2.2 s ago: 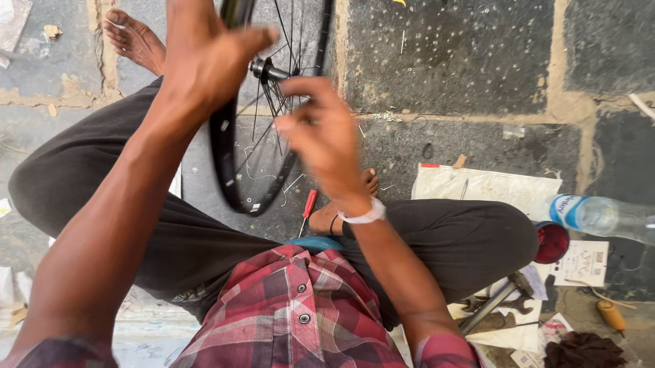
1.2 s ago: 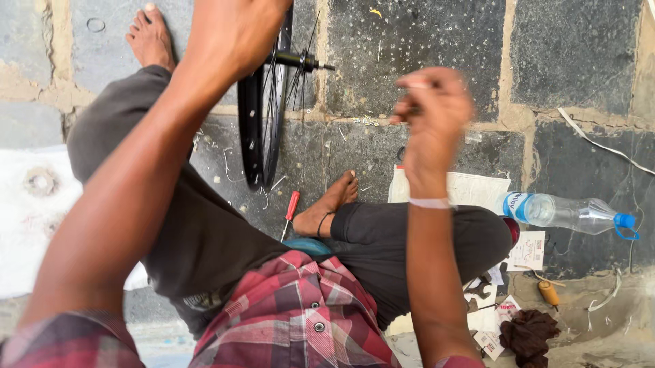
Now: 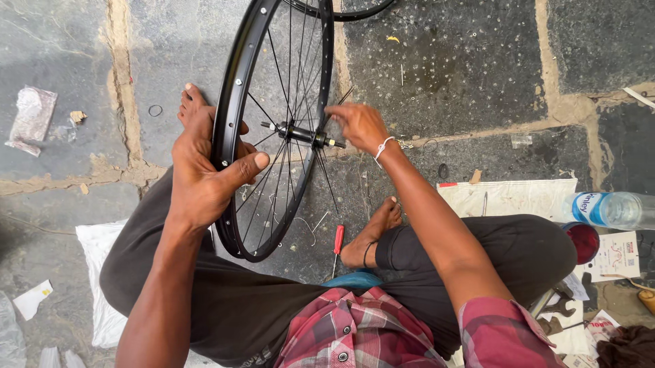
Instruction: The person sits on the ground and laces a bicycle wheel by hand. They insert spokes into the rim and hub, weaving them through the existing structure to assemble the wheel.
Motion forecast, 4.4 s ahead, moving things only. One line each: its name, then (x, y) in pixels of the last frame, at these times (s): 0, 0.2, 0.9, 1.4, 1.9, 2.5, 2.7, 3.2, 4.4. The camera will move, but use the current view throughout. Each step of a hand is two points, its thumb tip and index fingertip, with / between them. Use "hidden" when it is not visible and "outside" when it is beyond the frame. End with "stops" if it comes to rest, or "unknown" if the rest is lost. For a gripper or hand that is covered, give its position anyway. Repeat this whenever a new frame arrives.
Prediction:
black spoked bicycle wheel: (278, 123) (266, 115) (259, 114) (258, 121) (262, 123) (267, 122) (269, 100) (278, 76) (273, 107)
left hand: (266, 156)/(241, 131) (263, 147)/(236, 122) (271, 106)/(239, 72) (268, 98)/(234, 62) (275, 120)/(253, 81) (301, 146)/(269, 126) (301, 135)/(273, 126) (311, 133)/(291, 112) (314, 118)/(302, 119)
right hand: (334, 118)/(327, 112) (345, 87)/(333, 78) (300, 148)/(298, 137) (304, 130)/(306, 138) (277, 118)/(272, 120) (415, 137)/(416, 137) (404, 148)/(408, 143) (392, 137)/(395, 132) (328, 69)/(330, 61)

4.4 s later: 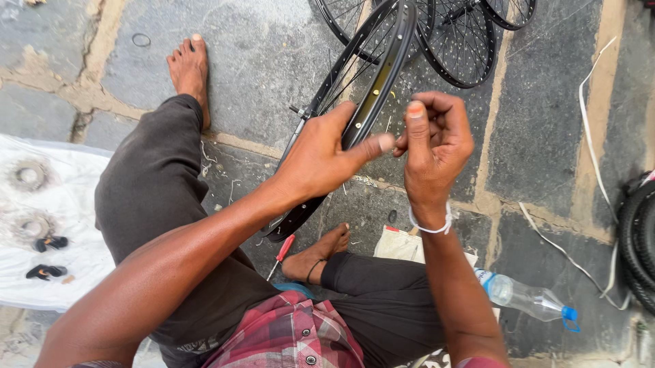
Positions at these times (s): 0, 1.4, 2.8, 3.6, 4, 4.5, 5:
black spoked bicycle wheel: (343, 112) (348, 133) (348, 134) (344, 124) (347, 125) (353, 124) (344, 118)
left hand: (378, 135)/(360, 132) (330, 101)/(332, 71) (325, 107)/(327, 83) (347, 118)/(347, 91) (345, 131)/(352, 96) (350, 98)/(353, 90) (338, 149)/(324, 130)
right hand: (413, 102)/(414, 98) (326, 124)/(309, 115) (317, 135)/(307, 118) (343, 126)/(326, 130) (349, 130)/(331, 135) (353, 128)/(336, 137) (391, 112)/(383, 114)

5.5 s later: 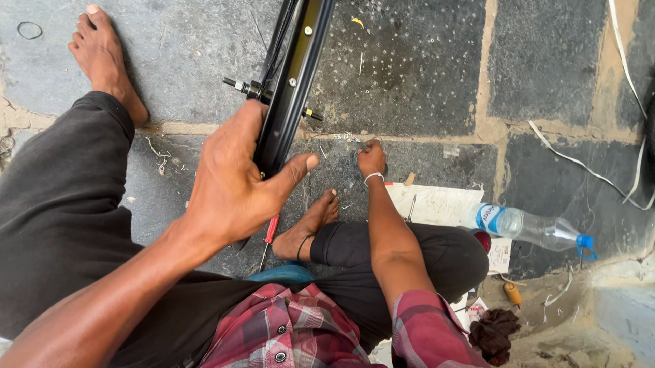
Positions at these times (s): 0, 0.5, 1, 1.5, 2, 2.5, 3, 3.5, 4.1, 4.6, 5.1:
black spoked bicycle wheel: (285, 92) (269, 83) (264, 111) (251, 120) (288, 114) (299, 132) (293, 137) (283, 122) (274, 107) (270, 100) (289, 119)
left hand: (311, 158)/(267, 139) (310, 148)/(279, 122) (328, 156)/(293, 120) (323, 155)/(292, 129) (282, 124)/(276, 78) (262, 130)/(259, 89) (244, 136)/(238, 97) (283, 161)/(249, 136) (299, 123)/(262, 94) (297, 117)/(262, 85) (313, 151)/(302, 100)
right hand: (360, 150)/(367, 144) (360, 146)/(363, 148) (375, 82)/(369, 73) (285, 139)/(278, 89) (300, 142)/(285, 96) (262, 129)/(233, 124) (244, 138)/(214, 123) (277, 156)/(270, 153) (283, 125)/(288, 119) (287, 117)/(288, 110) (286, 118)/(279, 87)

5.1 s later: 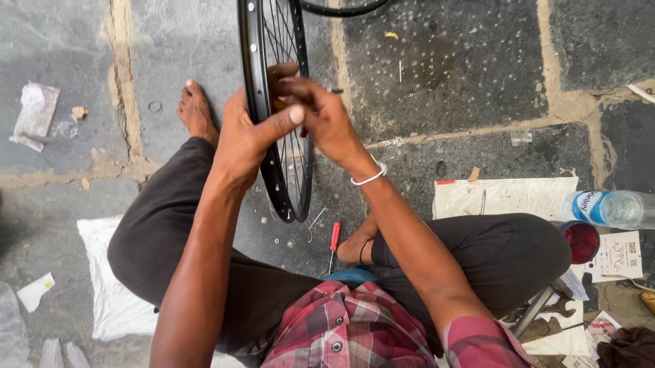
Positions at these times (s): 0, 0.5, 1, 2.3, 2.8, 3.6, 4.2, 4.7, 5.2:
black spoked bicycle wheel: (278, 92) (254, 99) (264, 83) (247, 100) (271, 118) (288, 115) (297, 111) (288, 98) (259, 74)
left hand: (302, 116)/(290, 76) (287, 121)/(260, 113) (311, 128)/(282, 114) (303, 115)/(276, 98) (250, 101)/(242, 69) (226, 135)/(222, 110) (244, 150)/(211, 118) (295, 127)/(262, 112) (300, 133)/(268, 125)
right hand: (291, 102)/(282, 77) (393, 136)/(392, 135) (380, 124)/(375, 131) (270, 75)/(262, 41) (276, 95)/(253, 104) (249, 128)/(235, 145) (282, 122)/(282, 117) (336, 90)/(333, 88) (401, 134)/(404, 125)

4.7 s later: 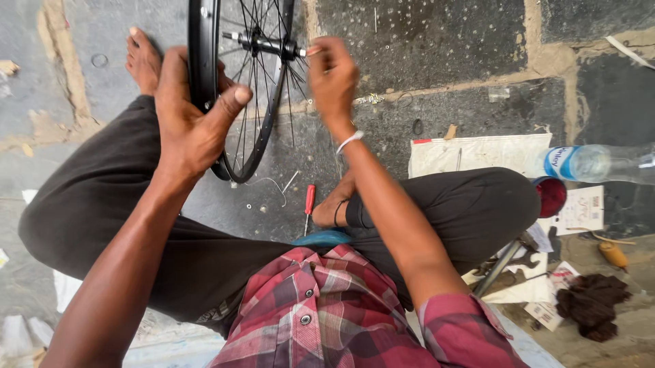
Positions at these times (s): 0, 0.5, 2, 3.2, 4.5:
black spoked bicycle wheel: (244, 51) (209, 23) (208, 59) (238, 81) (231, 67)
left hand: (252, 84)/(217, 69) (258, 92)/(223, 83) (266, 79)/(246, 57) (164, 125)/(162, 102) (170, 96)/(203, 130)
right hand: (314, 51)/(311, 49) (391, 104)/(394, 94) (247, 64)/(211, 22) (181, 130)/(172, 132) (278, 127)/(275, 123)

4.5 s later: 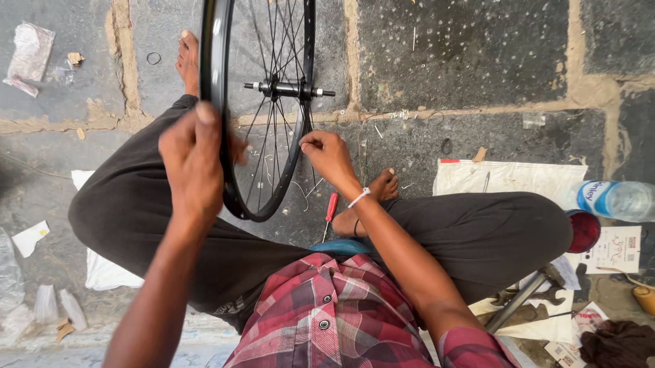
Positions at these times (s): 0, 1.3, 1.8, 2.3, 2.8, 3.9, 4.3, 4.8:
black spoked bicycle wheel: (262, 90) (264, 77) (245, 86) (244, 88) (255, 69) (268, 56) stops
left hand: (205, 114)/(232, 145) (293, 75)/(267, 44) (273, 60)/(261, 36) (271, 61)/(271, 41) (281, 64)/(256, 44) (289, 83)/(271, 42) (295, 79)/(275, 45) (294, 85)/(272, 53)
right hand: (303, 144)/(301, 140) (274, 167)/(283, 170) (291, 203)/(299, 179) (303, 199)/(307, 191) (334, 154)/(329, 142) (319, 95)/(309, 101) (317, 111)/(325, 91) (304, 98)/(309, 101)

